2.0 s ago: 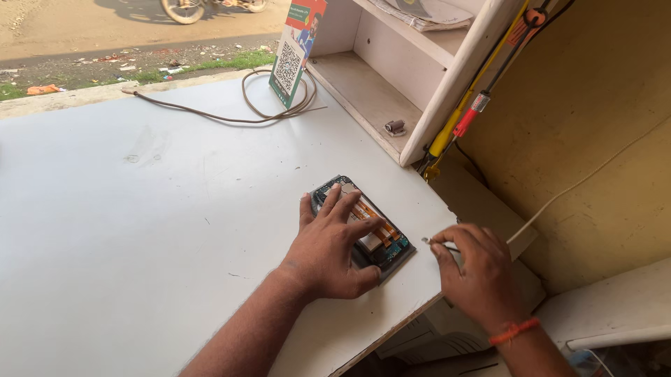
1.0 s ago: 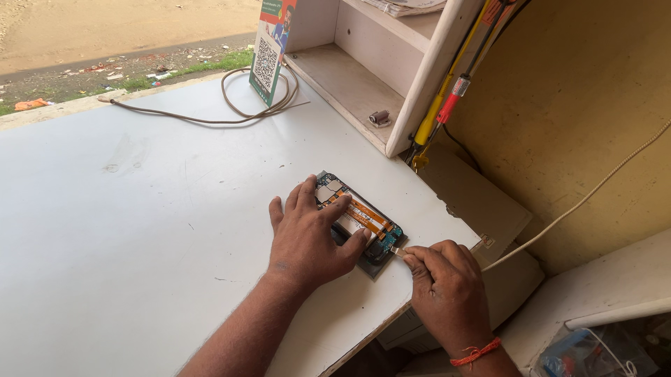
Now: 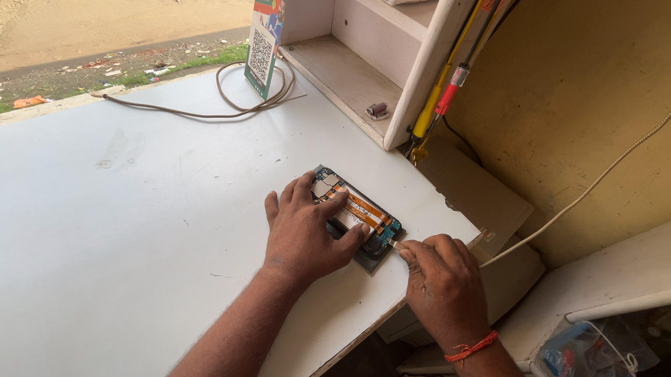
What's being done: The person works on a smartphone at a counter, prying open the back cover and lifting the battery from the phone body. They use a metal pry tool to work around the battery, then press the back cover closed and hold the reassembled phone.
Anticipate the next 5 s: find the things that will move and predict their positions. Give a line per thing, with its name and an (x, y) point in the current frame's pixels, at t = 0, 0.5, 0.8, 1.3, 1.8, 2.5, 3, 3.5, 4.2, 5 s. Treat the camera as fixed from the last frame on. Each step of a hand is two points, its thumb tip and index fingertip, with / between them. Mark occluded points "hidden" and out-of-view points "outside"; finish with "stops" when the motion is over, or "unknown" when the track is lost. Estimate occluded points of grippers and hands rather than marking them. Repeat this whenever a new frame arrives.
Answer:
black smartphone with exposed back: (356, 212) (357, 212) (357, 213) (357, 213) (357, 213) (352, 212) (359, 210) (382, 189) (370, 203) (376, 205)
beige charging cable: (398, 246) (399, 247) (399, 247) (398, 246) (398, 245) (426, 254) stops
left hand: (363, 233)/(346, 198) (363, 234)/(345, 196) (363, 233)/(345, 197) (366, 232)/(346, 196) (359, 223)/(341, 192) (316, 217)/(310, 173) (332, 214)/(330, 182) (321, 195)/(306, 167) (340, 197)/(339, 189) (342, 195)/(348, 181)
right hand: (404, 254)/(406, 246) (404, 255)/(407, 248) (405, 253)/(408, 248) (401, 251)/(404, 246) (397, 250)/(401, 246) (362, 250)/(362, 207) (380, 241)/(385, 220) (408, 207)/(410, 196) (400, 214)/(394, 213) (359, 309)/(353, 294)

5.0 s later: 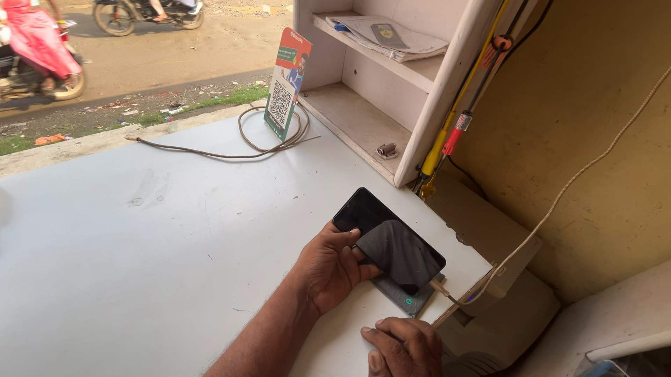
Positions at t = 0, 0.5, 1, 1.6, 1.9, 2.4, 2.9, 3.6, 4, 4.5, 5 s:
right hand: (374, 347)/(368, 330) (378, 364)/(370, 334) (374, 368)/(370, 335) (380, 371)/(369, 336) (379, 372)/(370, 337) (391, 343)/(396, 316) (408, 322)/(428, 286) (402, 315)/(421, 296) (384, 341)/(391, 323) (357, 361)/(355, 357) (351, 358)/(354, 355)

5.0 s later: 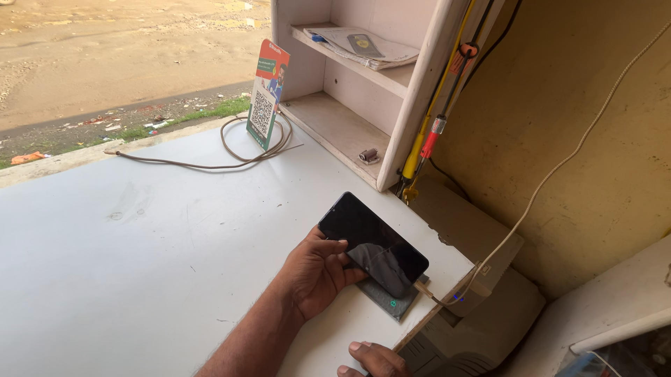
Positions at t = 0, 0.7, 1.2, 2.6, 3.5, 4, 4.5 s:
left hand: (344, 243)/(344, 225) (344, 242)/(345, 221) (343, 238)/(346, 223) (322, 215)/(349, 216) (321, 218)/(348, 219) stops
right hand: (341, 365)/(344, 362) (346, 362)/(358, 348) (347, 360)/(359, 345) (346, 363)/(357, 349) (346, 362)/(358, 349) (345, 366)/(343, 360) (344, 367)/(342, 363)

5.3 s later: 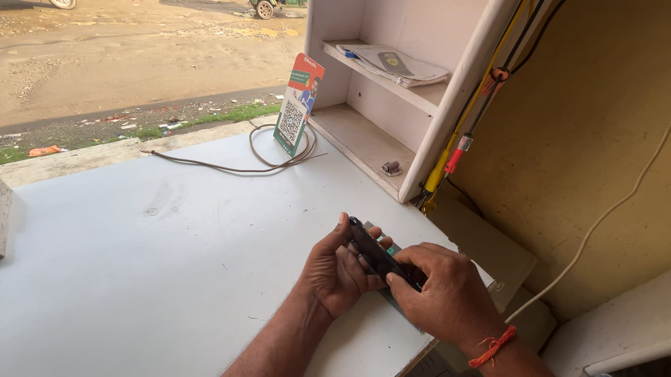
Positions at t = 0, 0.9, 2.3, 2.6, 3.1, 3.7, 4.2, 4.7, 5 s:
black smartphone with exposed back: (380, 259) (395, 267) stops
right hand: (393, 280)/(397, 264) (392, 237)/(388, 242) stops

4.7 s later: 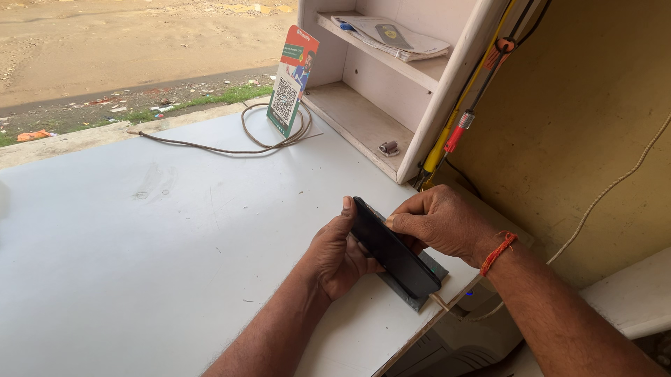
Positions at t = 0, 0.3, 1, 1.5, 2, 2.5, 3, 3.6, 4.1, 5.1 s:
left hand: (344, 195)/(374, 215) (344, 195)/(376, 216) (344, 195)/(373, 215) (345, 196)/(374, 215) (344, 196)/(372, 216) (344, 196)/(373, 213) (343, 196)/(373, 215) (344, 195)/(372, 215) (344, 195)/(375, 215) (356, 204)/(369, 211)
right hand: (390, 221)/(387, 228) (389, 221)/(386, 227) (390, 222)/(388, 226) (389, 221)/(387, 227) (389, 221)/(386, 228) (389, 221)/(387, 228) (389, 222)/(387, 230) (389, 221)/(388, 231) (388, 221)/(391, 235) (412, 218)/(406, 240)

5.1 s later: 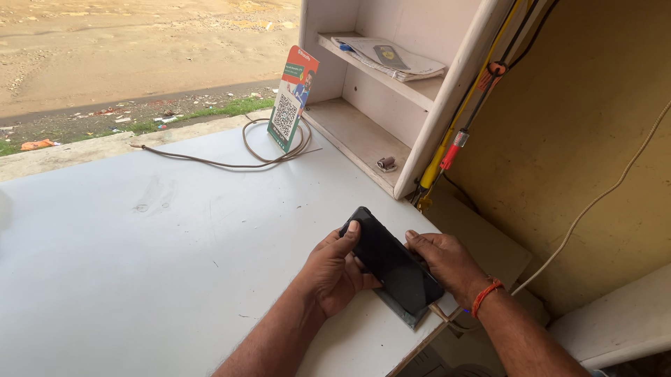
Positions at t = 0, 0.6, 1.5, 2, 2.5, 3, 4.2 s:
left hand: (353, 219)/(367, 226) (362, 230)/(368, 223) (359, 226)/(364, 218) (358, 227)/(362, 217) (357, 229)/(365, 221) (357, 230)/(365, 222) (347, 220)/(375, 221)
right hand: (409, 233)/(403, 255) (456, 214)/(416, 244) (445, 218)/(416, 239) (436, 221)/(414, 241) stops

